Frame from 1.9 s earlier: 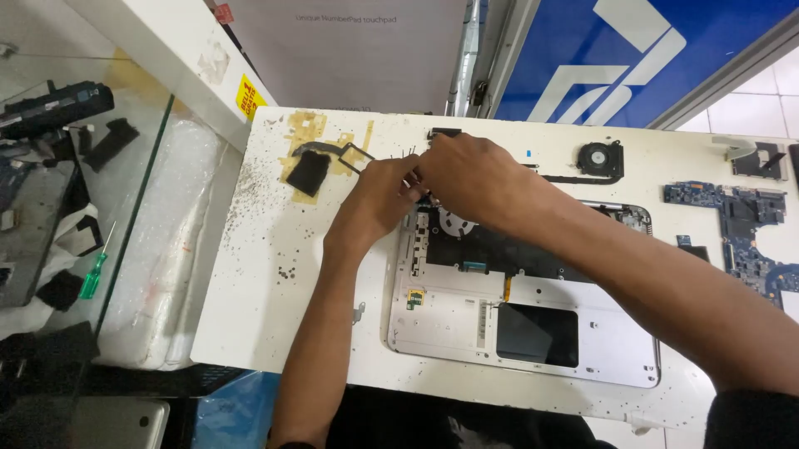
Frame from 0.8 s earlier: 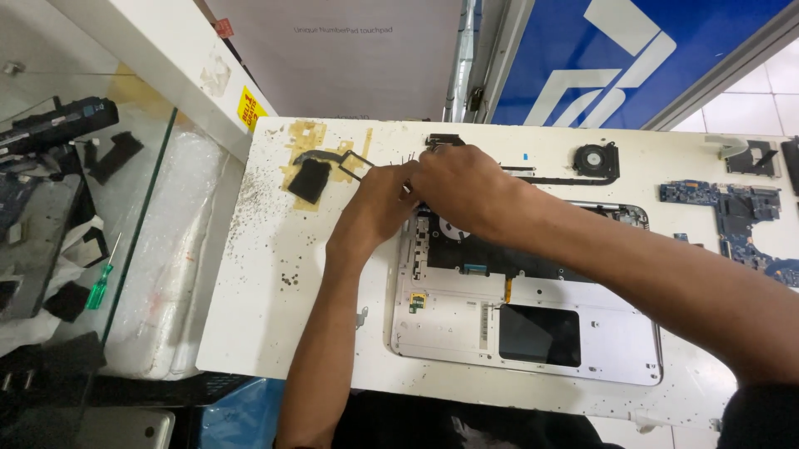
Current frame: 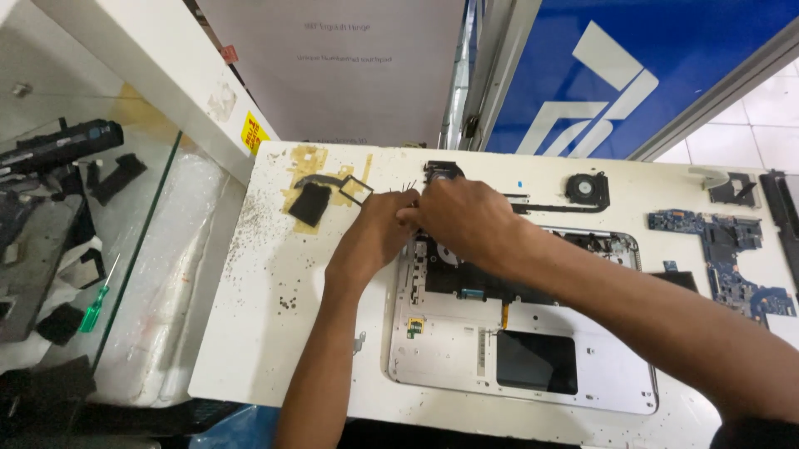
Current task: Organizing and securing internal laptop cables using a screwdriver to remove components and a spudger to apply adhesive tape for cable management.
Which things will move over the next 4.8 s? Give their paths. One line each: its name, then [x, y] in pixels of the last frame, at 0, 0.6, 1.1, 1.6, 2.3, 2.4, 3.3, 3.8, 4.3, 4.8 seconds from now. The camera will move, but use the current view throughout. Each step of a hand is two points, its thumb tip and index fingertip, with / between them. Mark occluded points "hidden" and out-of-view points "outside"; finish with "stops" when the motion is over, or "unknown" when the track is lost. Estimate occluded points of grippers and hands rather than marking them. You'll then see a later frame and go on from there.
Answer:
left hand: [411, 225]/[418, 221] [415, 228]/[426, 220] [413, 234]/[423, 229] [416, 237]/[421, 222] [415, 222]/[421, 228] [418, 220]/[421, 228] [419, 234]/[427, 240] [431, 251]/[428, 237] stops
right hand: [446, 227]/[450, 221] [453, 225]/[445, 217] [442, 221]/[429, 208] [443, 224]/[438, 216] [451, 224]/[442, 221] [447, 225]/[434, 221] [459, 222]/[444, 218] [454, 228]/[446, 223] [445, 235]/[448, 226] [453, 231]/[449, 219]

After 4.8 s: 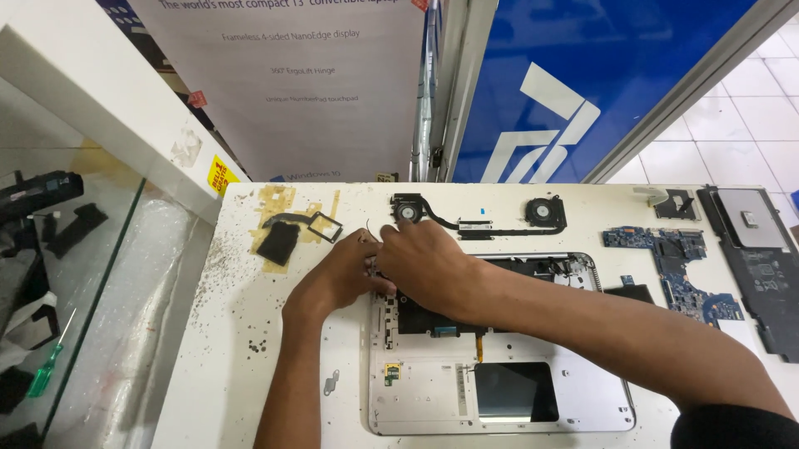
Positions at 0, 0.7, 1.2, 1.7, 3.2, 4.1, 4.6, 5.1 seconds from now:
orange and black screwdriver: hidden hidden [407, 253] [423, 243] [472, 305] [480, 297] stops
left hand: [395, 290]/[386, 268] [392, 293]/[389, 265] [400, 278]/[394, 270] [400, 264]/[396, 261] [405, 258]/[401, 253] [407, 252]/[407, 253] [407, 254]/[400, 259] [408, 257]/[401, 262]
right hand: [413, 264]/[409, 253] [422, 250]/[407, 245] [420, 247]/[408, 236] [427, 243]/[424, 235] [477, 310]/[472, 305] [490, 305]/[486, 293] stops

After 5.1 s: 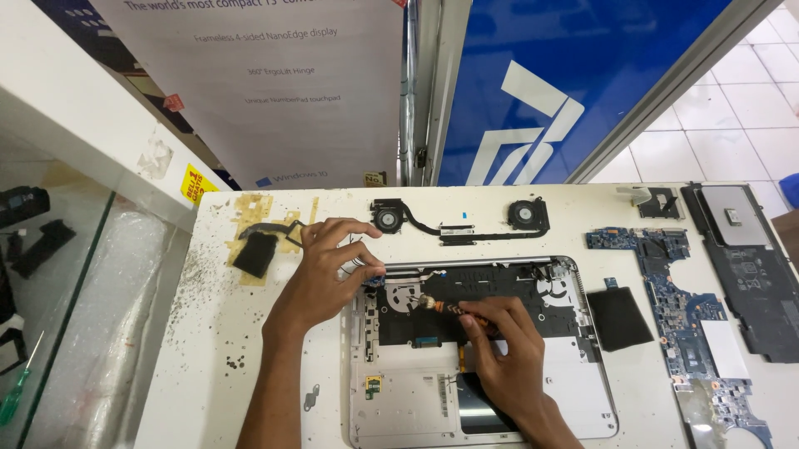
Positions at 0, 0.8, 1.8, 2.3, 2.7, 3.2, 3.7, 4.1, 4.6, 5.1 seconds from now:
orange and black screwdriver: [458, 311] [459, 311] [444, 330] [429, 340] [432, 339] [434, 338] [428, 342] [429, 340] [436, 335] [487, 321]
left hand: [383, 269]/[375, 274] [380, 266]/[377, 273] [308, 313]/[301, 315] [272, 351]/[261, 352] [277, 349]/[264, 350] [265, 351]/[264, 340] [225, 373]/[214, 375] [218, 389]/[209, 391] [227, 392]/[218, 386] [228, 376]/[223, 366]
right hand: [467, 317]/[463, 304] [467, 317]/[465, 307] [454, 333]/[452, 328] [439, 344]/[438, 335] [442, 343]/[440, 335] [442, 343]/[443, 335] [438, 346]/[436, 338] [438, 346]/[436, 335] [444, 341]/[450, 332] [492, 325]/[509, 314]

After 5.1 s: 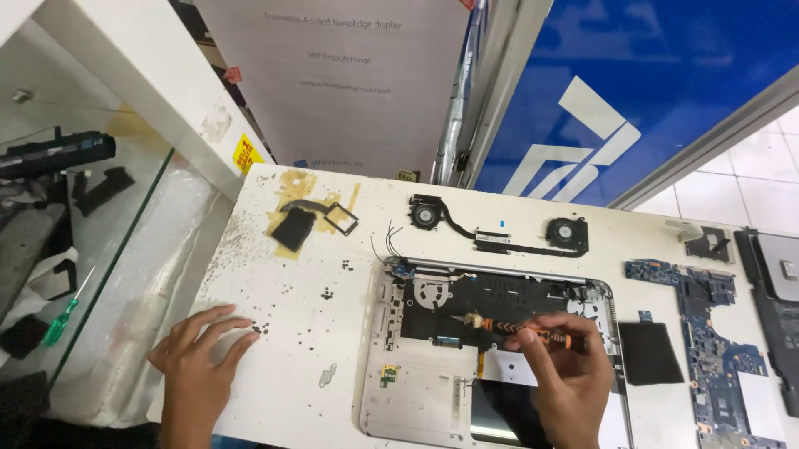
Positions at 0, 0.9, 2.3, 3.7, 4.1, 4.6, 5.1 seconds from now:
orange and black screwdriver: [518, 329] [549, 292] [430, 245] [378, 246] [366, 244] stops
left hand: [255, 341]/[252, 330] [444, 300]/[446, 274] [392, 250]/[392, 244] [384, 246]/[386, 240] [381, 247]/[382, 246] [377, 252]/[385, 251] [375, 254]/[382, 246]
right hand: [524, 333]/[542, 326] [551, 297]/[566, 288] [421, 255]/[439, 225] [409, 239]/[414, 251] [400, 247]/[395, 244] [396, 256]/[383, 243] [405, 258]/[383, 239]

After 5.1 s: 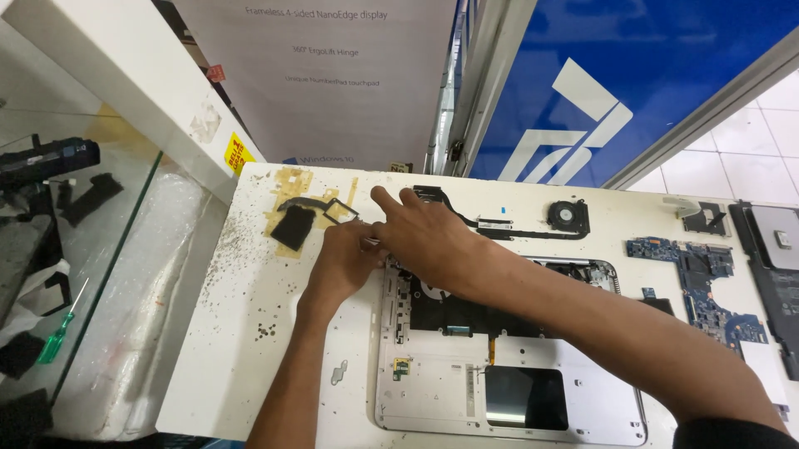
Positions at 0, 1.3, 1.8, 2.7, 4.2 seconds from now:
right hand: [414, 250]/[391, 232] [423, 248]/[398, 238] [420, 255]/[391, 243] [417, 250]/[404, 249] [424, 256]/[400, 246]

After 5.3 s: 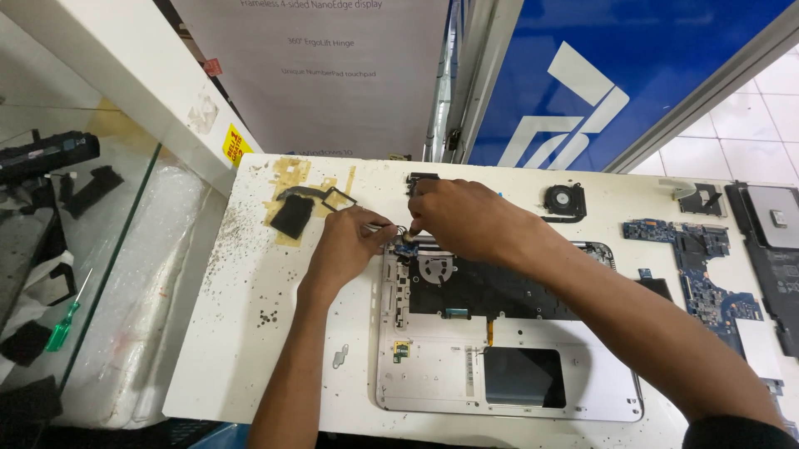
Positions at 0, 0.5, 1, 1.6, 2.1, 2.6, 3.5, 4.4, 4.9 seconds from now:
orange and black screwdriver: [413, 231] [433, 214] [427, 210] [416, 257] [465, 304] [453, 316] [396, 357] [496, 255] [476, 246]
left hand: [393, 228]/[392, 223] [415, 236]/[407, 227] [371, 222]/[368, 220] [361, 270]/[363, 261] [319, 301]/[311, 287] [259, 321]/[248, 312] [248, 333]/[244, 319] [407, 256]/[408, 256] [391, 255]/[395, 257]
right hand: [425, 218]/[421, 219] [438, 200]/[442, 205] [436, 207]/[431, 201] [423, 253]/[416, 246] [478, 304]/[465, 296] [469, 315]/[453, 313] [410, 361]/[399, 353] [502, 257]/[495, 248] [482, 253]/[477, 238]

